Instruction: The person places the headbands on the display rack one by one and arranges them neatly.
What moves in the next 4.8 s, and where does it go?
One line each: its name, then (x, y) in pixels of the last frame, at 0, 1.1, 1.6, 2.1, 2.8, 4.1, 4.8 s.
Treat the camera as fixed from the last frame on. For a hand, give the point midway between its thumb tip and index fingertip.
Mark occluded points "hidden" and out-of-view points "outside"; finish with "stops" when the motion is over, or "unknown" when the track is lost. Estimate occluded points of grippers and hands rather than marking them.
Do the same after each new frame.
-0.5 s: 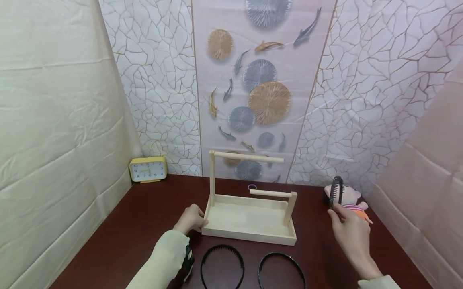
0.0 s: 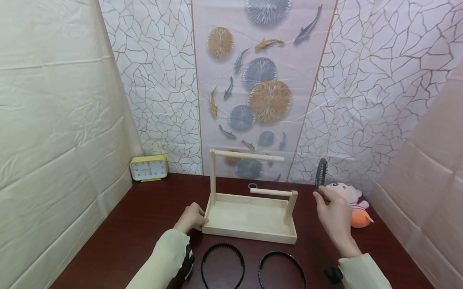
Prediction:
dark gray patterned headband: (321, 171) (293, 157) (279, 156) (267, 158) (252, 159) (226, 162) (225, 164)
right hand: (320, 188) (292, 174) (280, 172) (269, 172) (254, 174) (230, 178) (235, 187)

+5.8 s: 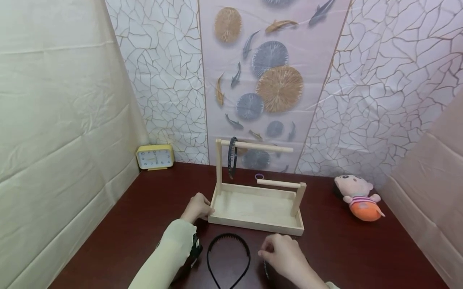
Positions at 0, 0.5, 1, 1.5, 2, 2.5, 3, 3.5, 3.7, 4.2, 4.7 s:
blue sparkly headband: (266, 270) (284, 246) (283, 240) (272, 235) (283, 222) (296, 206) (310, 188) (312, 178) (312, 174) (309, 163) (301, 157)
right hand: (264, 251) (269, 272) (273, 268) (279, 252) (285, 239) (299, 223) (312, 205) (315, 194) (315, 191) (312, 181) (305, 174)

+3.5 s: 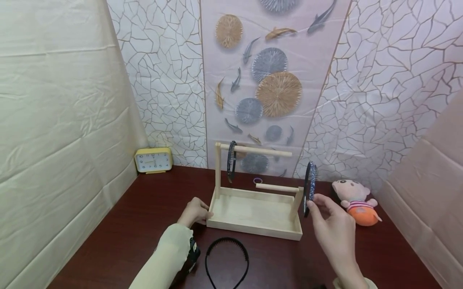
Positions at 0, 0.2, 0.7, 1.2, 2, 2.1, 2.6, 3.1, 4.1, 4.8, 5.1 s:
blue sparkly headband: (312, 181) (311, 178) (308, 167) (299, 161) (291, 157) (289, 157) (279, 157) (267, 158) (252, 159) (246, 160) (248, 161)
right hand: (314, 197) (314, 194) (311, 185) (304, 178) (297, 172) (295, 172) (284, 170) (271, 171) (255, 173) (248, 175) (248, 177)

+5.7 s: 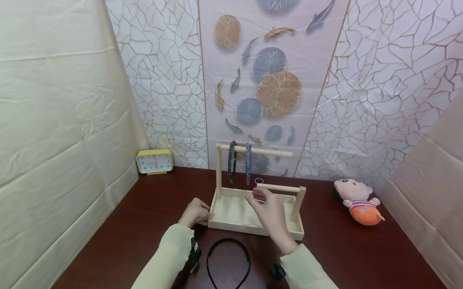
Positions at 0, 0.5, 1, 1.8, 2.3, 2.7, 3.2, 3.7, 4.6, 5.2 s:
plain black toothed headband: (229, 240) (229, 240) (228, 240) (226, 246) (231, 236) (236, 228) (248, 210) (259, 200) (263, 188) (263, 183)
right hand: (253, 192) (252, 243) (253, 261) (247, 265) (251, 260) (255, 253) (266, 237) (273, 227) (272, 214) (270, 208)

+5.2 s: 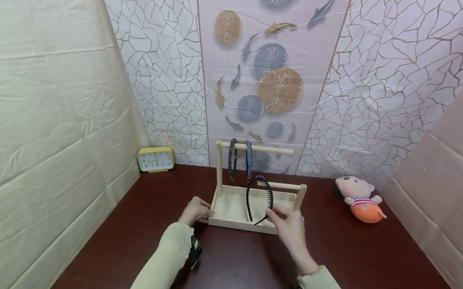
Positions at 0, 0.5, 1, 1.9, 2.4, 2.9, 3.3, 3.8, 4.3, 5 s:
plain black toothed headband: (263, 181) (268, 181) (276, 182) (290, 185) (293, 186) (293, 187) stops
right hand: (270, 206) (274, 204) (280, 202) (294, 204) (295, 204) (293, 208) (297, 214) (289, 224) (258, 241) (222, 258)

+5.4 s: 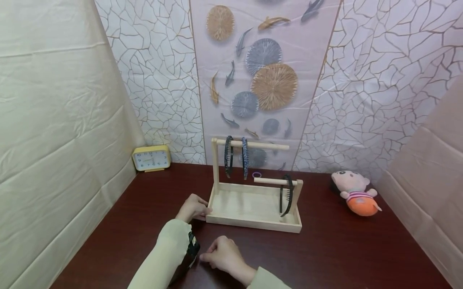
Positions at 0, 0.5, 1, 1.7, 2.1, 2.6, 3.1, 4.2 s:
black headband with silver trim: (192, 262) (193, 262) (195, 260) (205, 231) (211, 222) (221, 217) (236, 202) (259, 175)
right hand: (208, 257) (205, 256) (205, 252) (212, 245) (222, 238) (238, 235) (253, 223) (272, 196)

